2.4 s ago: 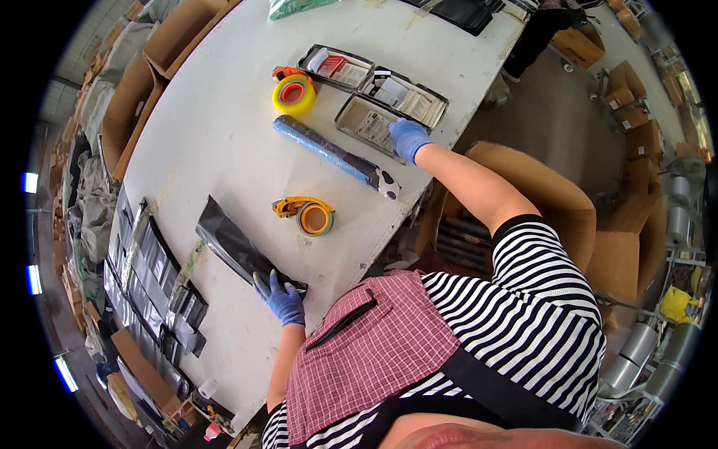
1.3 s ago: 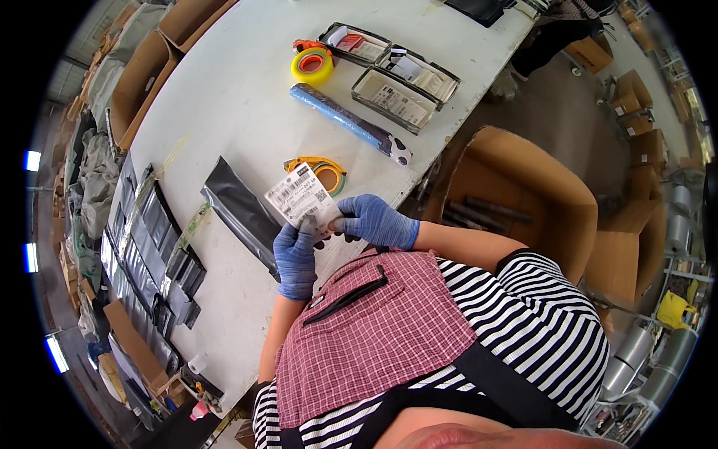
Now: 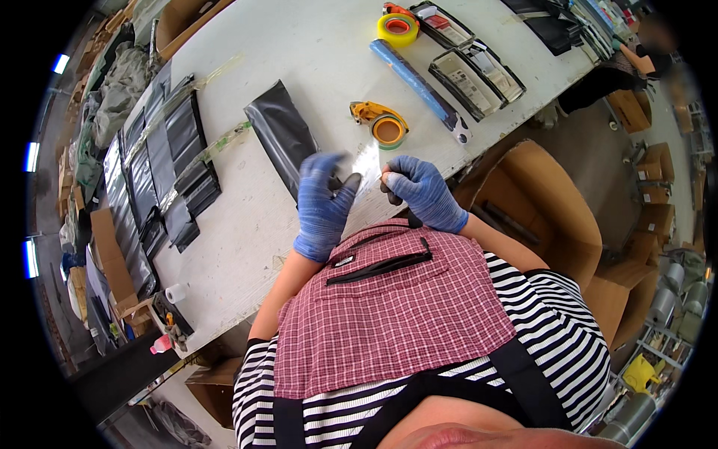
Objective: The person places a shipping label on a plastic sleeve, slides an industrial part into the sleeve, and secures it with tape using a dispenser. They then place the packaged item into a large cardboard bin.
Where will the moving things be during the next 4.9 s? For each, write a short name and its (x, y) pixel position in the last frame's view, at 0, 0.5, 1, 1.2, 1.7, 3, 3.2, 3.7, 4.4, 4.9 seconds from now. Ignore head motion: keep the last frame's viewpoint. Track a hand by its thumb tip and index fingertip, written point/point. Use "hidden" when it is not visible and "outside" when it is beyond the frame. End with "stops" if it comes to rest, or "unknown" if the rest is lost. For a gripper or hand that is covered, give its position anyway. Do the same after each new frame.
black plastic mailing sleeve: (286, 140) (286, 140) (286, 140) (286, 140) (293, 150) (268, 173) (268, 173) (282, 166) (258, 163) (257, 154)
white shipping label: (365, 174) (380, 170) (289, 135) (293, 143) (292, 141) (268, 163) (268, 163) (278, 156) (253, 160) hidden
white label backing paper: hidden hidden (474, 187) (475, 218) (454, 192) hidden hidden hidden hidden hidden
orange tape dispenser with green-edged roll: (380, 122) (380, 122) (380, 122) (380, 122) (380, 122) (348, 204) (339, 216) (339, 204) (294, 206) (329, 204)
left hand: (354, 172)/(338, 154) (355, 185)/(357, 184) (268, 156)/(267, 152) (278, 167)/(278, 159) (320, 155)/(313, 138) (318, 208)/(340, 211) (311, 217)/(335, 215) (278, 214)/(272, 214) (277, 218)/(271, 204) (279, 222)/(262, 204)
right hand: (387, 175)/(382, 178) (379, 190)/(379, 186) (486, 198)/(491, 200) (482, 208)/(488, 209) (450, 201)/(458, 206) (371, 214)/(367, 182) (360, 227)/(355, 194) (359, 212)/(355, 186) (319, 213)/(303, 186) (352, 211)/(333, 188)

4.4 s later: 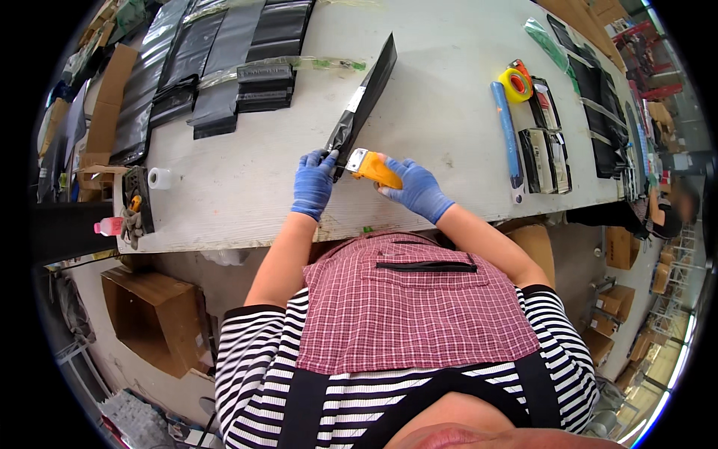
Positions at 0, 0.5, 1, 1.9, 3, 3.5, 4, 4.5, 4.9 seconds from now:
black plastic mailing sleeve: (359, 107) (362, 98) (383, 111) (350, 95) (562, 195) hidden hidden hidden hidden
white shipping label: (356, 100) hidden hidden (355, 85) (561, 189) hidden hidden hidden hidden
orange tape dispenser with green-edged roll: (375, 168) (407, 187) (398, 179) (400, 160) (429, 159) (429, 159) (429, 159) (423, 154) (470, 146)
long part in blue wrapping: (509, 139) (509, 139) (509, 139) (509, 139) (509, 139) (509, 139) (509, 139) (520, 136) (531, 118)
left hand: (332, 167)/(336, 151) (329, 171)/(325, 145) (330, 147)/(340, 152) (304, 147)/(315, 153) (361, 129)/(364, 124) (459, 158)/(460, 154) (396, 166)/(395, 153) (395, 170)/(390, 159) (442, 159)/(435, 149)
right hand: (386, 188)/(386, 155) (416, 204)/(412, 174) (385, 177)/(385, 159) (401, 154)/(400, 146) (509, 252)/(506, 239) (560, 401)/(559, 398) (535, 238)/(534, 231) (487, 176)/(504, 159) (504, 165)/(511, 160)

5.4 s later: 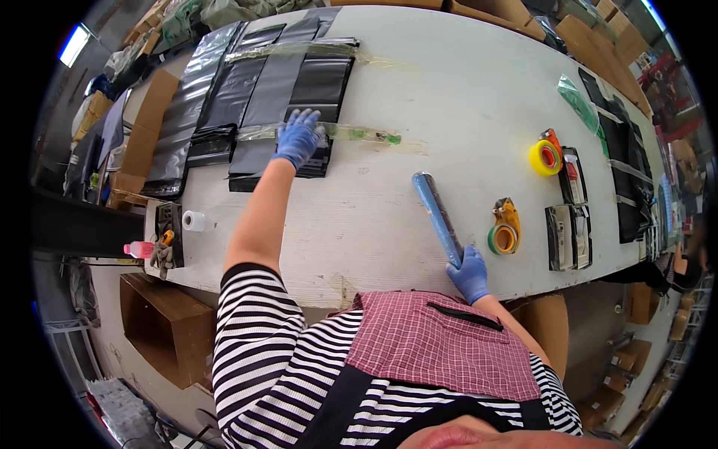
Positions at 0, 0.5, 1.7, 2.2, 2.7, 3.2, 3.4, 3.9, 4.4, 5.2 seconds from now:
long part in blue wrapping: (441, 224) (440, 222) (438, 223) (417, 267) (412, 265) (396, 253) (394, 257) hidden hidden hidden
black plastic mailing sleeve: (317, 112) (313, 106) (321, 142) (348, 181) (409, 172) (408, 152) (409, 147) (441, 193) (435, 183) (429, 178)
left hand: (322, 131)/(318, 115) (296, 148)/(299, 139) (344, 185)/(340, 183) (371, 225)/(372, 223) (369, 219)/(359, 206) (384, 209)/(384, 207) (386, 215)/(388, 216) (402, 261)/(401, 264) (402, 236)/(395, 232) (393, 235)/(386, 229)
right hand: (451, 262)/(464, 250) (454, 264)/(470, 253) (446, 258)/(460, 248) (441, 294)/(445, 274) (427, 294)/(432, 282) (403, 225)/(422, 215) (410, 211)/(417, 210) (425, 264)/(423, 264) (498, 258)/(495, 252) (574, 253)/(574, 247)

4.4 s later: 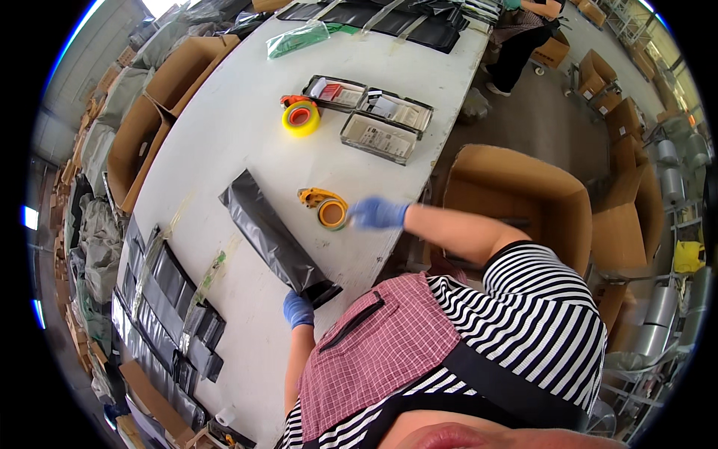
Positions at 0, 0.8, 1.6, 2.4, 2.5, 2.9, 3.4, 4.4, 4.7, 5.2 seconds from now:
black plastic mailing sleeve: (273, 239) (269, 240) (270, 238) (271, 234) (270, 233) (278, 239) (278, 242) (285, 243) (285, 248) (279, 246)
thin adhesive liner strip: hidden hidden hidden hidden hidden hidden hidden (368, 295) (426, 231) hidden
left hand: (303, 288)/(300, 291) (300, 294)/(295, 295) (302, 284)/(297, 279) (310, 285)/(307, 282) (309, 285)/(306, 282) (302, 284)/(305, 285) (307, 291)/(310, 290) (312, 295)/(314, 295) (298, 297)/(296, 284) (309, 302)/(310, 290)
right hand: (356, 220)/(352, 217) (416, 117)/(411, 114) (331, 297)/(331, 296) (313, 266)/(312, 265) (314, 267)/(313, 264) (327, 273)/(324, 273) (320, 306)/(314, 301) (380, 290)/(379, 285) (411, 266)/(413, 261) (337, 275)/(334, 271)

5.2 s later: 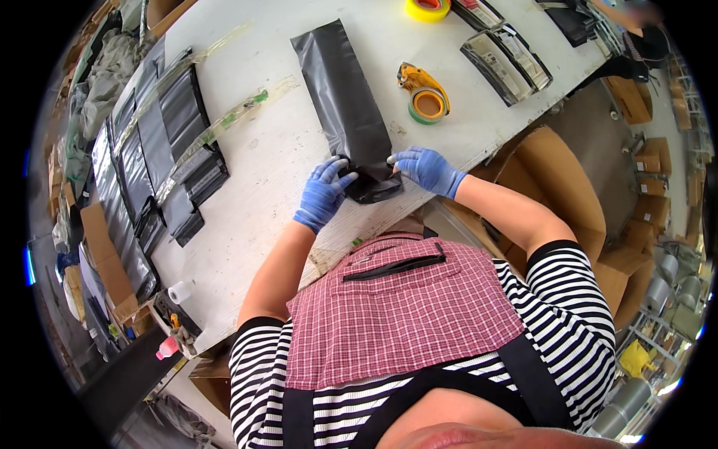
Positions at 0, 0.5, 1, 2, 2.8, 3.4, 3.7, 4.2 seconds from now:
black plastic mailing sleeve: (347, 110) (338, 102) (341, 98) hidden hidden (376, 89) (412, 86) (412, 86)
white shipping label: hidden hidden hidden (476, 68) (476, 66) (497, 61) (464, 104) (467, 107)
left hand: (347, 187)/(355, 174) (336, 166)/(329, 173) (365, 159)/(355, 128) unknown
right hand: (397, 171)/(394, 165) (381, 158)/(388, 158) (484, 76)/(486, 72) (491, 82)/(489, 82) (491, 79)/(487, 80) (503, 80)/(500, 79) (490, 122)/(491, 107) (490, 143)/(481, 147)

